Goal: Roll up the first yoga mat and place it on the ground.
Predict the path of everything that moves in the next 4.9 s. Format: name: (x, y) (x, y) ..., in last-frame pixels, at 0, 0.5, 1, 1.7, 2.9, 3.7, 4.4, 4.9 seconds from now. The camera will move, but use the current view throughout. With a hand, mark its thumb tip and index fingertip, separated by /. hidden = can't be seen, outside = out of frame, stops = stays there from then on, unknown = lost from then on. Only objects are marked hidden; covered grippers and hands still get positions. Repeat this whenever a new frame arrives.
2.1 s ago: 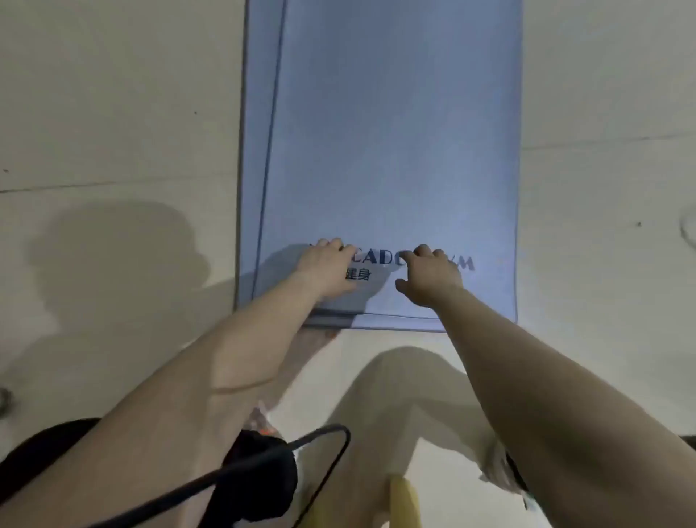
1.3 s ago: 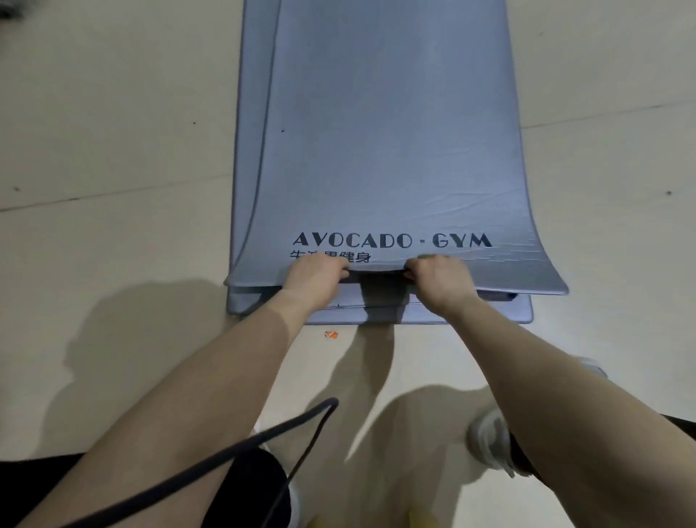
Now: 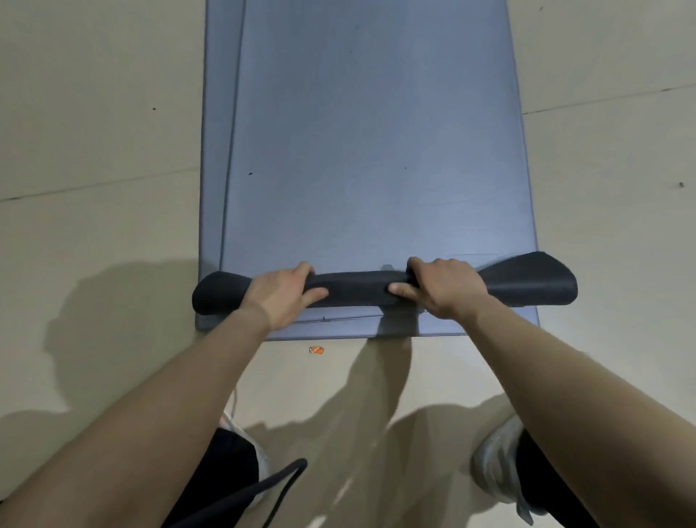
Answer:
blue-grey yoga mat with black underside: (375, 163) (374, 157) (374, 145) (381, 143) (380, 132) (383, 139) (380, 146) (386, 159)
left hand: (325, 285)/(308, 276) (339, 251)/(319, 245) (324, 288)/(332, 259) (342, 276)/(325, 205) (353, 231)/(330, 172) (336, 245)/(313, 199) (334, 276)/(341, 213) (346, 269)/(306, 204)
right hand: (390, 281)/(421, 277) (396, 298)/(413, 246) (408, 291)/(419, 259) (404, 235)/(426, 198) (428, 267)/(435, 192) (417, 279)/(423, 207) (420, 270)/(421, 211) (411, 272)/(427, 199)

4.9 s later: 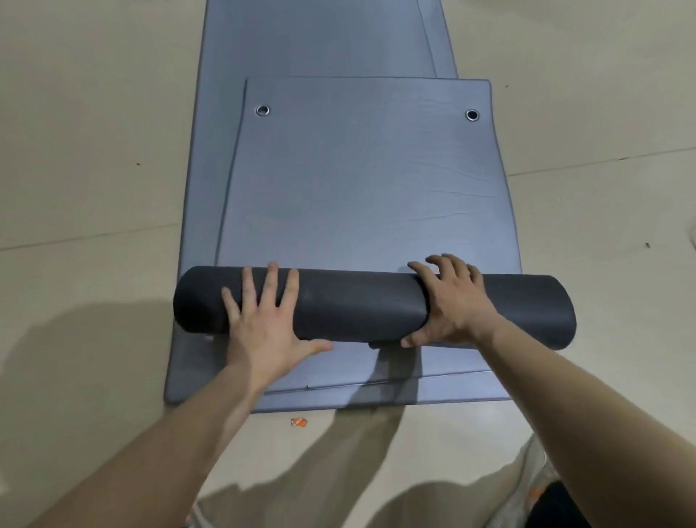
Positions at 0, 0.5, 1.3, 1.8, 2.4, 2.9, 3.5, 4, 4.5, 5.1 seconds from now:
blue-grey yoga mat with black underside: (372, 223) (369, 207) (366, 220) (368, 314) (368, 268) (370, 279) (374, 292) (206, 372) (25, 346) outside
left hand: (332, 338)/(291, 269) (323, 304)/(318, 230) (330, 285)/(311, 198) (323, 374)/(316, 288) (333, 327)/(304, 242) (325, 323)/(314, 246) (322, 340)/(318, 251) (188, 349)/(153, 319) (43, 326)/(9, 309) (6, 379)/outside
right hand: (400, 340)/(413, 263) (405, 303)/(410, 237) (409, 305)/(414, 225) (420, 378)/(406, 304) (400, 325)/(408, 231) (402, 319)/(391, 244) (394, 319)/(391, 254) (204, 386)/(270, 332) (35, 344)/(115, 299) outside

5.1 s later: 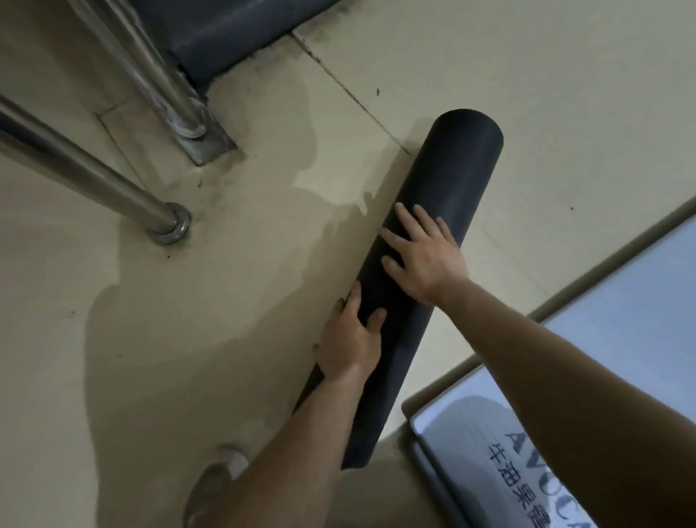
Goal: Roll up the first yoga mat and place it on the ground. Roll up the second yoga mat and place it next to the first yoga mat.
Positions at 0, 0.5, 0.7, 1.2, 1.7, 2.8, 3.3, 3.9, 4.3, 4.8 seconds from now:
blue-grey yoga mat with black underside: (402, 283) (410, 260) (414, 250) (398, 271) (396, 268) (381, 273) (343, 249) (322, 258) stops
blue-grey yoga mat with black underside: (625, 316) (625, 316) (625, 316) (625, 316) (625, 316) (625, 316) (625, 316) (625, 316) (684, 482) outside
left hand: (381, 305)/(353, 280) (375, 311)/(336, 301) (369, 312)/(331, 305) (346, 325)/(317, 323) (378, 244)/(350, 246) (370, 325)/(317, 282) (317, 297)/(276, 256) (496, 487)/(510, 425) outside/(533, 513) outside
right hand: (382, 252)/(381, 217) (371, 263)/(367, 231) (357, 285)/(344, 262) (375, 240)/(367, 213) (410, 201)/(397, 175) (357, 295)/(417, 256) (308, 272)/(367, 236) outside/(619, 527) outside outside

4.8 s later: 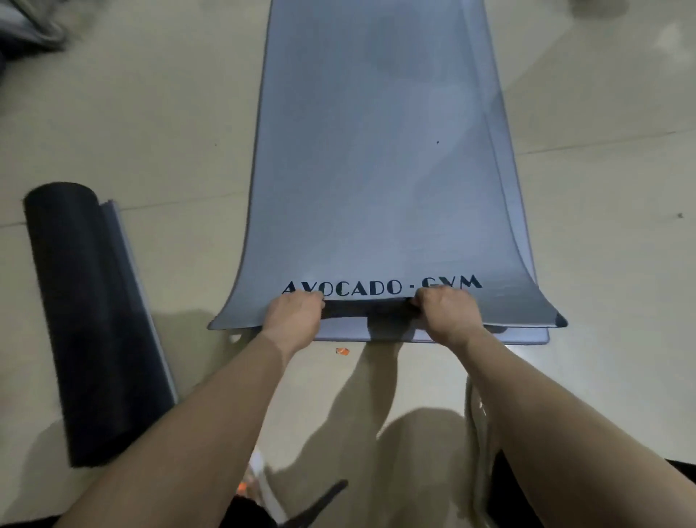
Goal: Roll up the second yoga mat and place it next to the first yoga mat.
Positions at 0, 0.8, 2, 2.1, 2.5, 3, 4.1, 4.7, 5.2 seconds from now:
blue-grey yoga mat with black underside: (381, 158) (369, 211) (369, 190) (368, 187) (371, 200) (372, 182) (369, 171) (372, 185) (378, 180)
left hand: (311, 304)/(313, 303) (333, 333)/(314, 307) (340, 294)/(327, 260) (340, 287)/(331, 259) (345, 304)/(341, 290) (348, 285)/(332, 242) (341, 276)/(326, 219) (326, 319)/(337, 274) (336, 264)/(322, 236)
right hand: (421, 303)/(420, 301) (422, 326)/(419, 300) (383, 278)/(404, 257) (383, 272)/(407, 256) (402, 334)/(422, 288) (419, 297)/(415, 251) (416, 301)/(413, 233) (419, 320)/(408, 267) (414, 308)/(422, 243)

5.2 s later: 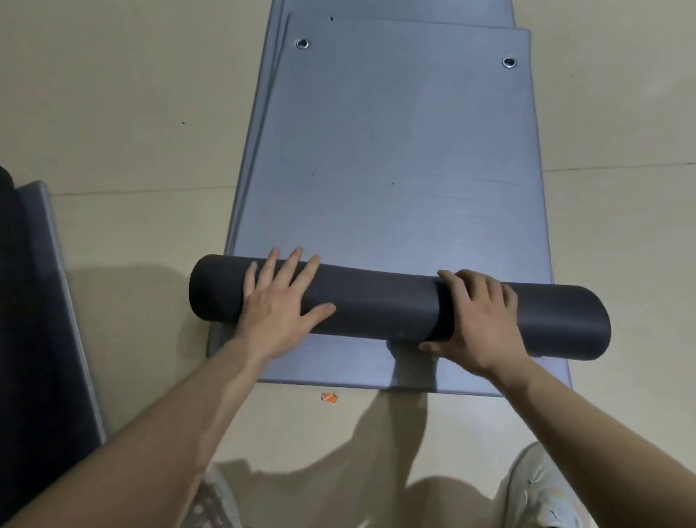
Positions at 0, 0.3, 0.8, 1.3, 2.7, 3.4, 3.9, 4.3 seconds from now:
blue-grey yoga mat with black underside: (397, 196) (398, 183) (395, 231) (395, 202) (392, 245) (406, 299) (399, 267) (404, 341)
left hand: (332, 299)/(315, 257) (334, 322)/(323, 235) (324, 369)/(331, 299) (345, 300)/(321, 218) (341, 334)/(334, 258) (360, 375)/(312, 285) (345, 325)/(336, 243) (345, 375)/(345, 303)
right hand: (426, 357)/(440, 275) (425, 315)/(437, 245) (434, 410)/(442, 307) (429, 324)/(429, 250) (420, 338)/(422, 264) (412, 366)/(424, 271) (437, 332)/(436, 248) (433, 436)/(440, 317)

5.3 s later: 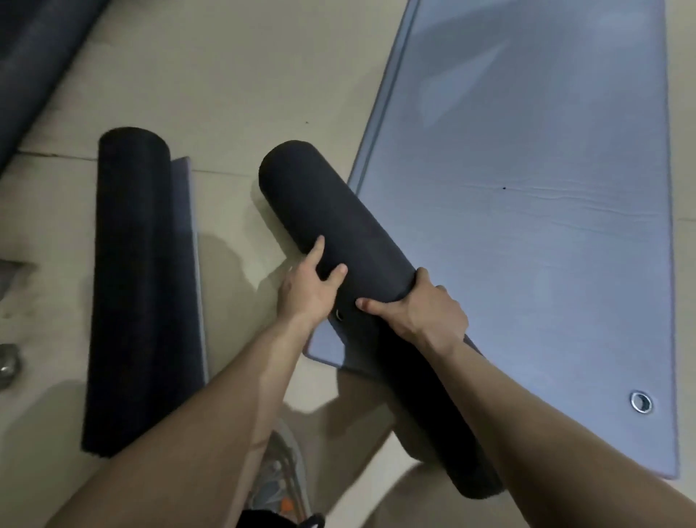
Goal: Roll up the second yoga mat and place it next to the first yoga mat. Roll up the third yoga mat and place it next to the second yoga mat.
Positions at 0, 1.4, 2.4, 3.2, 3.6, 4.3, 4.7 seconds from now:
blue-grey yoga mat with black underside: (375, 305) (143, 271) (260, 275) stops
blue-grey yoga mat with black underside: (522, 196) (522, 196) (544, 221) (513, 229) (513, 232) (508, 227) (512, 224)
left hand: (341, 265)/(318, 235) (185, 283)/(182, 257) (433, 384)/(437, 366) (413, 350)/(419, 302) (418, 339)/(401, 321) (429, 347)/(408, 291) (418, 341)/(414, 306)
right hand: (353, 300)/(407, 286) (226, 262)/(266, 252) (562, 427)/(541, 403) (507, 361)/(553, 349) (521, 376)/(550, 391) (483, 370)/(512, 312) (499, 375)/(520, 340)

